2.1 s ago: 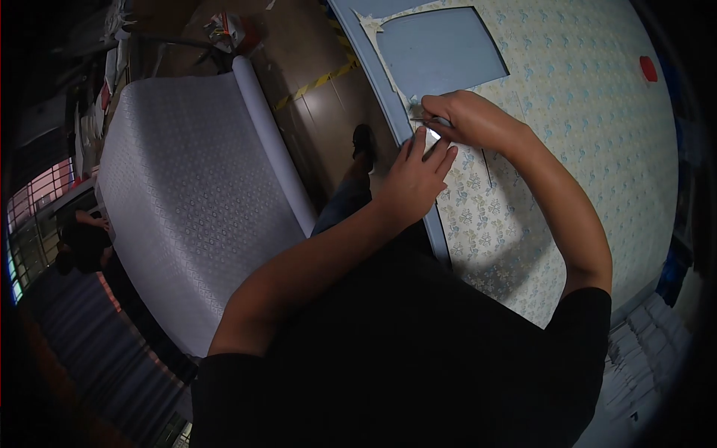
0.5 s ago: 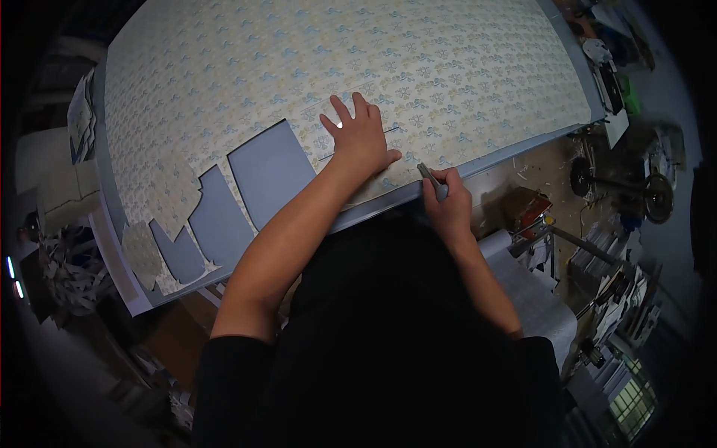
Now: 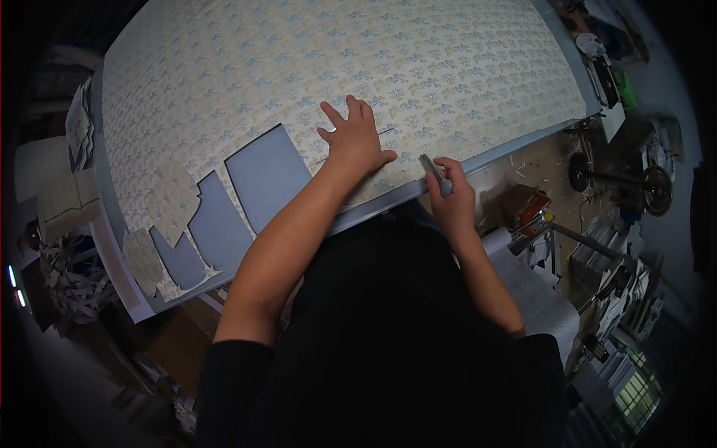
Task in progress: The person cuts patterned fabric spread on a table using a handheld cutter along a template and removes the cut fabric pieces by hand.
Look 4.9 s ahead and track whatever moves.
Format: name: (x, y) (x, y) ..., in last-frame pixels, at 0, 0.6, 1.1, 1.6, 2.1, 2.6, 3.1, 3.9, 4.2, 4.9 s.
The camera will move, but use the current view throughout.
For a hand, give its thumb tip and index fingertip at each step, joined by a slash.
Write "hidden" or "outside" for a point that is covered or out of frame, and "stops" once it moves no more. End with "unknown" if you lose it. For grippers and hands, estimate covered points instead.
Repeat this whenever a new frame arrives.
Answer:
grey handheld cutter: (436, 175) (447, 168) (443, 185) (427, 186) (424, 187) (424, 184) (416, 151) (380, 85) (380, 83) (383, 75)
right hand: (427, 176)/(435, 168) (433, 170)/(439, 162) (432, 176)/(438, 176) (418, 187)/(426, 180) (416, 185)/(426, 182) (416, 184)/(427, 180) (412, 153)/(420, 146) (373, 87)/(381, 80) (373, 87)/(380, 79) (381, 78)/(382, 70)

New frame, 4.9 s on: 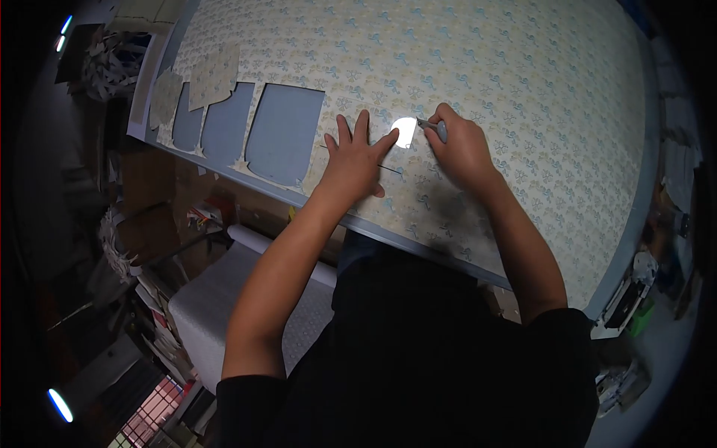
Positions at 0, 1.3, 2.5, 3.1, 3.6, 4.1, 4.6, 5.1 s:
grey handheld cutter: (434, 128) (397, 101) (420, 154) (388, 226) (381, 226) (379, 226) (378, 227) (357, 228)
left hand: (376, 192)/(396, 132) (374, 191)/(398, 132) (376, 194)/(359, 134) (356, 205)/(363, 133) stops
right hand: (428, 129)/(437, 122) (397, 110)/(398, 100) (413, 166)/(417, 159) (404, 228)/(390, 227) (395, 232)/(385, 229) (395, 232)/(384, 229) (390, 235)/(384, 231) (366, 235)/(351, 217)

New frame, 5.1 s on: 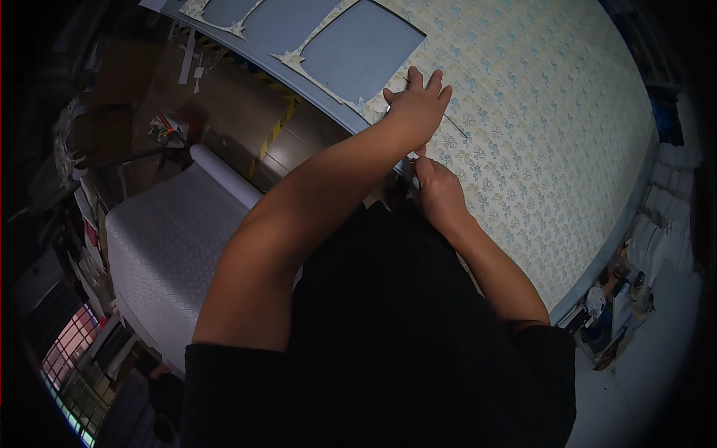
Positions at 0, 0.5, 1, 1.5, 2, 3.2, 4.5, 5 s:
grey handheld cutter: (413, 171) (410, 166) (383, 145) (379, 137) (375, 139) (363, 122) (398, 80) (434, 55)
left hand: (415, 147)/(447, 88) (393, 126)/(447, 89) (397, 119)/(446, 90) (407, 107)/(448, 90) (401, 108)/(450, 92) (389, 110)/(458, 94) (437, 75)/(473, 92) (463, 79)/(477, 95)
right hand: (417, 183)/(414, 158) (411, 177)/(412, 166) (380, 156)/(387, 141) (375, 140)/(383, 128) (373, 141)/(380, 132) (357, 122)/(368, 123) (395, 77)/(403, 85) (430, 50)/(442, 56)

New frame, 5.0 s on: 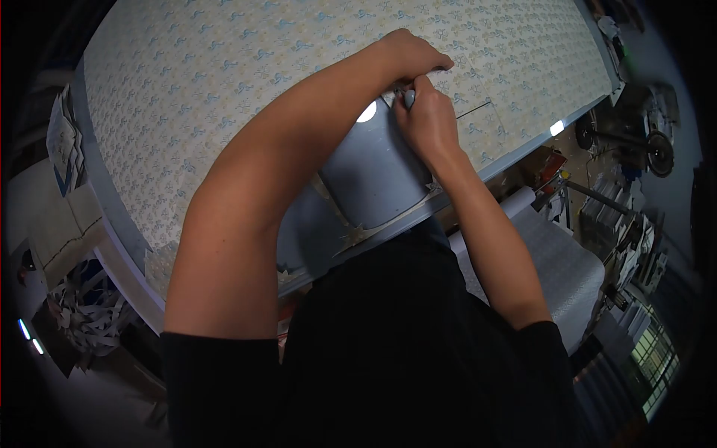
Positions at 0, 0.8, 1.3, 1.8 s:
grey handheld cutter: (407, 97) (455, 141) (511, 91) (520, 70)
clear plastic template: (456, 118) (459, 118) (511, 76) (518, 58)
cut patterned fabric piece: (456, 118) (456, 118) (472, 114) (487, 114)
left hand: (431, 75)/(446, 66) (382, 85)/(388, 68) (431, 103)/(420, 77) (425, 109)/(402, 90)
right hand: (400, 98)/(410, 89) (448, 148)/(451, 128) (509, 103)/(509, 83) (517, 81)/(517, 63)

